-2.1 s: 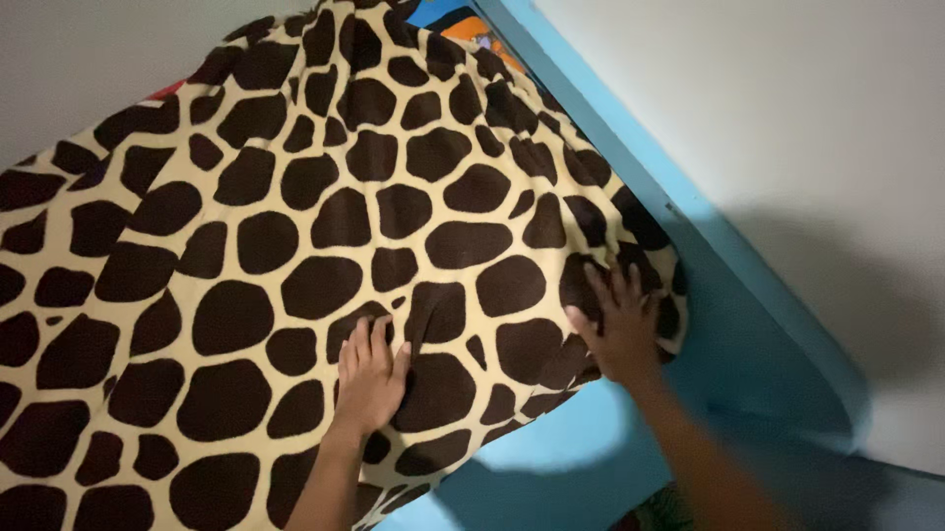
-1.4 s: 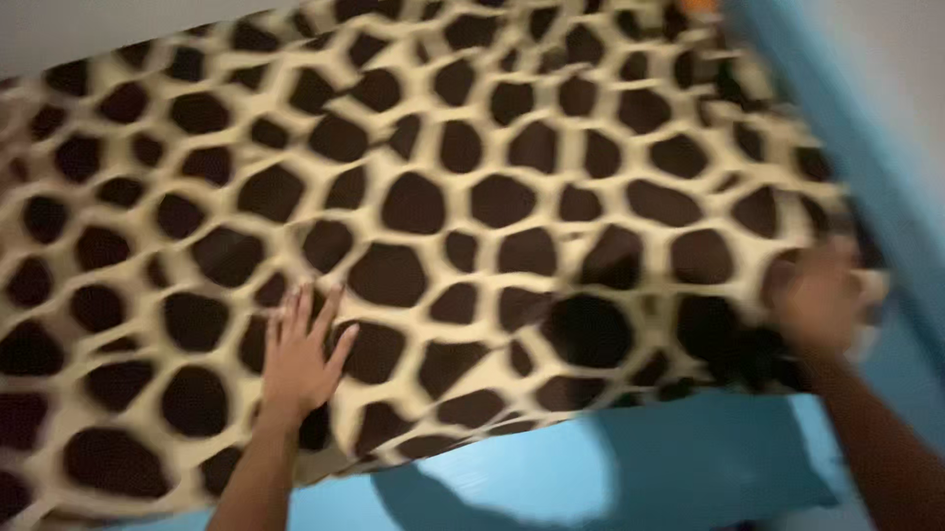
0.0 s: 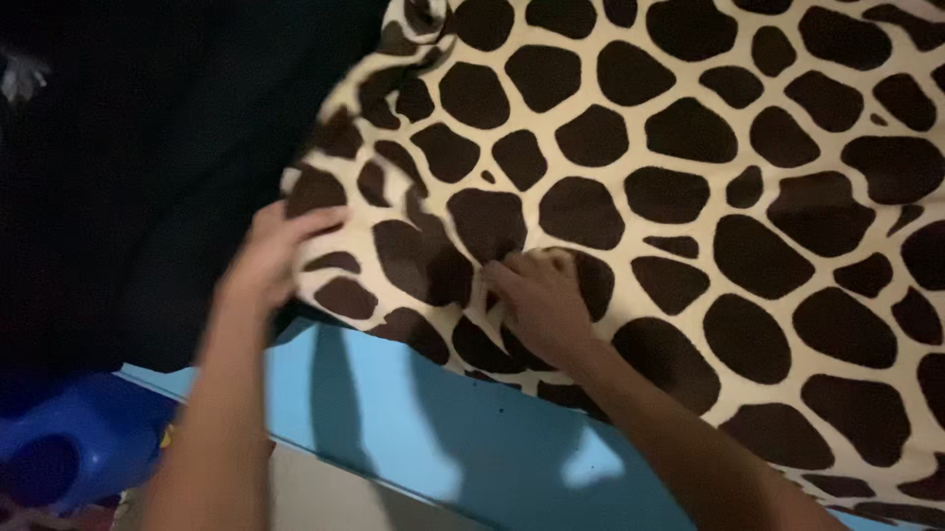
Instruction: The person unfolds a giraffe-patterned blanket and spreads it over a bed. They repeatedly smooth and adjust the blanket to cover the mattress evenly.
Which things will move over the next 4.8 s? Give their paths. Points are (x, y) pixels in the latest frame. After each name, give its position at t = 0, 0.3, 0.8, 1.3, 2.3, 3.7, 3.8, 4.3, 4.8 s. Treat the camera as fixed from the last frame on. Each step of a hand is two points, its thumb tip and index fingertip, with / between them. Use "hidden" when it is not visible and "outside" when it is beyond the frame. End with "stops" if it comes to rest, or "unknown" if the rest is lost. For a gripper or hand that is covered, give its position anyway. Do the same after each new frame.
giraffe-patterned blanket: (664, 170) (626, 186) (656, 191) (670, 204) (621, 150) (693, 241) (701, 231) (793, 208) (827, 185)
left hand: (341, 217)/(328, 208) (254, 262)/(213, 250) (337, 318)/(300, 290) (270, 363)/(223, 358) (367, 150)/(359, 117) (521, 312)/(511, 262) (553, 337)/(532, 293) (686, 319)/(665, 299) (806, 309)/(780, 283)
right hand: (492, 294)/(482, 273) (462, 330)/(469, 272) (493, 317)/(481, 282) (551, 283)/(553, 282) (487, 237)/(535, 197) (719, 425)/(745, 372) (787, 455)/(817, 408) outside outside

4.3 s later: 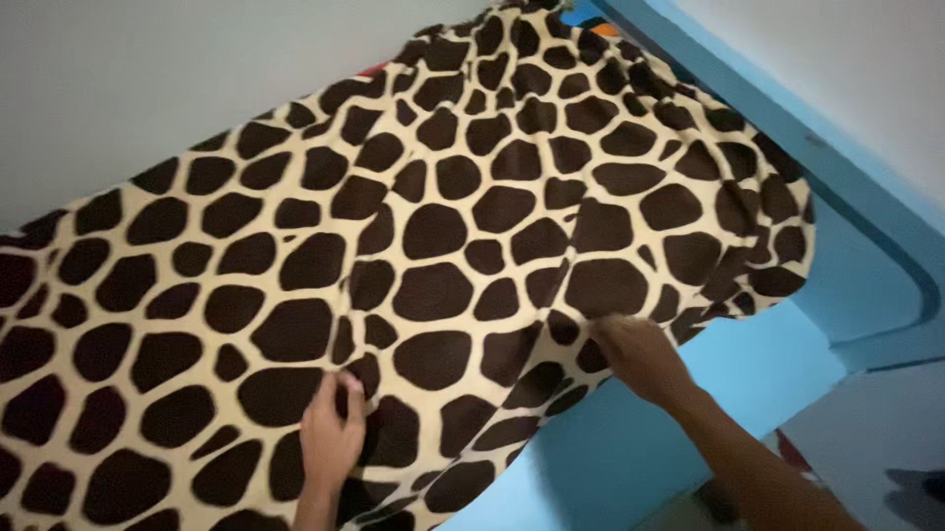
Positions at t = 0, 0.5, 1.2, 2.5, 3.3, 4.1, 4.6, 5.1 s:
giraffe-patterned blanket: (340, 273) (337, 249) (386, 222) (398, 221) (297, 249) (311, 252) (381, 239) (389, 218)
left hand: (367, 385)/(354, 380) (397, 320)/(387, 311) (499, 312)/(491, 305) (615, 320)/(593, 275) (442, 333)/(368, 296) (430, 286)/(402, 267) (461, 204)/(431, 180) (477, 194)/(441, 163)
right hand: (602, 340)/(599, 336) (570, 322)/(574, 313) (642, 259)/(641, 251) (666, 253)/(676, 214) (542, 278)/(527, 224) (574, 175)/(570, 153) (569, 200)/(563, 170) (569, 169)/(576, 164)

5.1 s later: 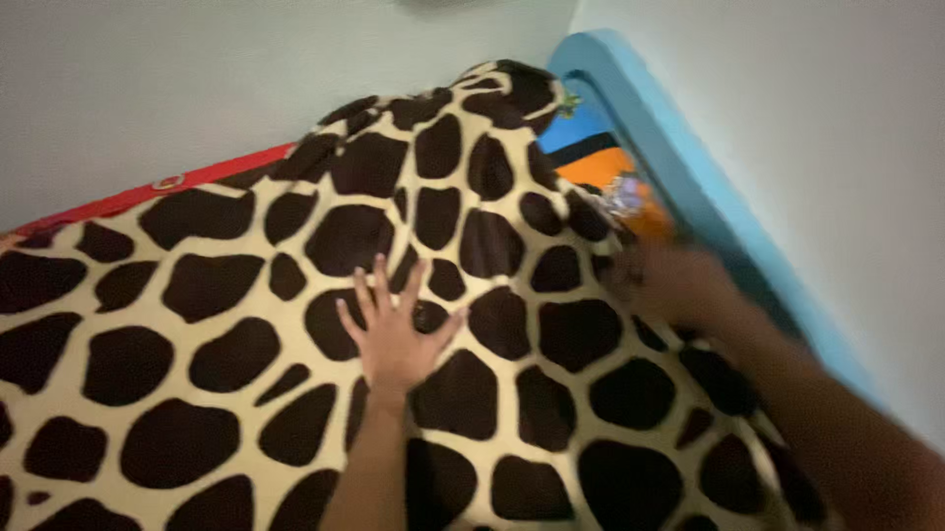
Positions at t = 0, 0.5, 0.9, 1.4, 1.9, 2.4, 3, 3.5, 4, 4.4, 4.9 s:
giraffe-patterned blanket: (332, 347) (335, 299) (342, 289) (359, 311) (356, 381) (320, 405) (268, 425) (289, 398) (303, 390) (304, 383) (296, 394)
left hand: (468, 319)/(422, 262) (468, 324)/(422, 267) (463, 331)/(423, 272) (449, 347)/(415, 283) (450, 343)/(414, 282) (439, 437)/(427, 392) (458, 463)/(428, 396) (459, 463)/(434, 397) (393, 389)/(333, 304) (400, 389)/(339, 307) (396, 398)/(338, 315)
right hand: (614, 290)/(625, 275) (513, 106)/(505, 80) (559, 52)/(580, 11) (587, 220)/(582, 177) (613, 267)/(623, 216) (566, 252)/(596, 228) (577, 159)/(602, 115) (556, 196)/(549, 156) (581, 212)/(582, 158) (564, 220)/(576, 167) (588, 275)/(612, 228)

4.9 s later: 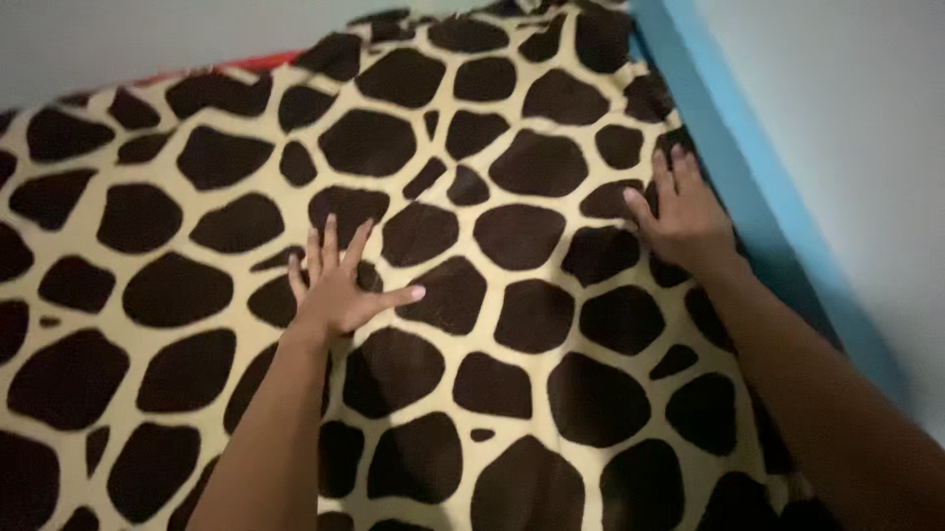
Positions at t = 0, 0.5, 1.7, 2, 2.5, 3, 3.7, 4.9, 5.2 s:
giraffe-patterned blanket: (325, 288) (312, 265) (145, 380) (145, 387) (89, 375) (76, 357) outside outside outside
left hand: (422, 303)/(367, 219) (391, 262)/(330, 192) (379, 423)/(324, 371) (321, 432)/(304, 396) (18, 523)/outside outside outside outside outside
right hand: (625, 202)/(660, 152) (653, 268)/(690, 230) (590, 380)/(620, 345) (528, 436)/(536, 406) (215, 465)/(211, 431) (60, 448)/(66, 369) outside outside outside

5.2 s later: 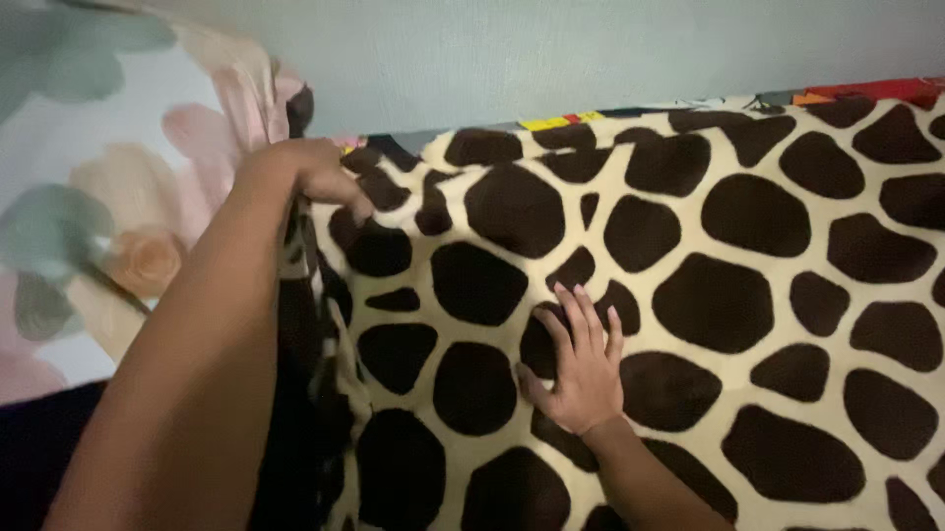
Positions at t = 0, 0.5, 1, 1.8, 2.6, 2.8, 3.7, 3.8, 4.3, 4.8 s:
giraffe-patterned blanket: (664, 324) (647, 315) (655, 317) (672, 345) (734, 361) (772, 377) outside outside stops
left hand: (356, 222)/(347, 150) (363, 112)/(343, 30) (304, 124)/(300, 114) (304, 349)/(278, 315) outside outside outside outside unknown
right hand: (518, 368)/(541, 308) (518, 371)/(539, 312) (518, 377)/(537, 318) (523, 379)/(542, 310) outside outside outside outside unknown

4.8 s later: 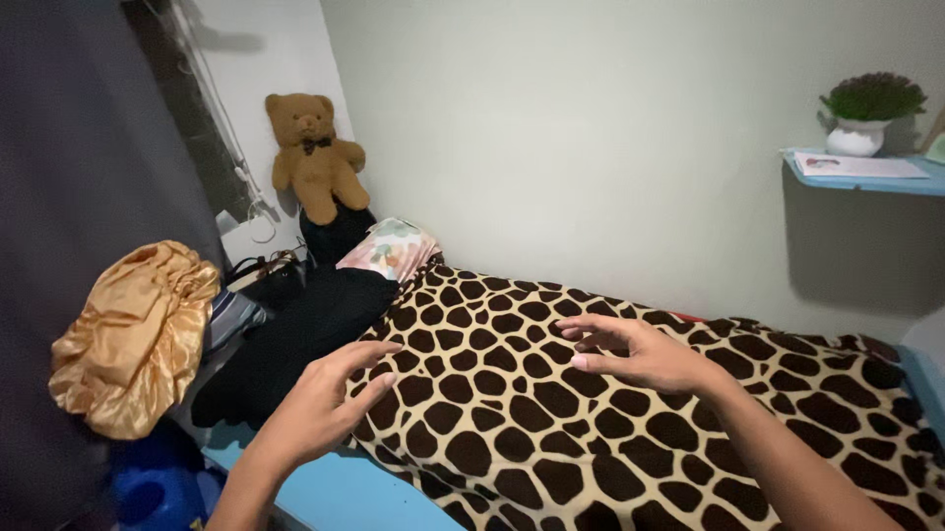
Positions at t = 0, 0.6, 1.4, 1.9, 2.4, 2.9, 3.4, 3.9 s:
giraffe-patterned blanket: (620, 406) (620, 406) (620, 406) (620, 406) (620, 406) (620, 406) (620, 406) (589, 451)
left hand: (393, 376)/(395, 350) (475, 434)/(472, 400) (523, 425)/(522, 458) (486, 410)/(480, 501) (512, 431)/(509, 494) (547, 444)/(536, 449) outside outside
right hand: (575, 362)/(564, 330) (692, 421)/(647, 374) (766, 401)/(783, 440) (802, 378)/(828, 443) (770, 409)/(806, 447) (799, 435)/(808, 457) outside outside

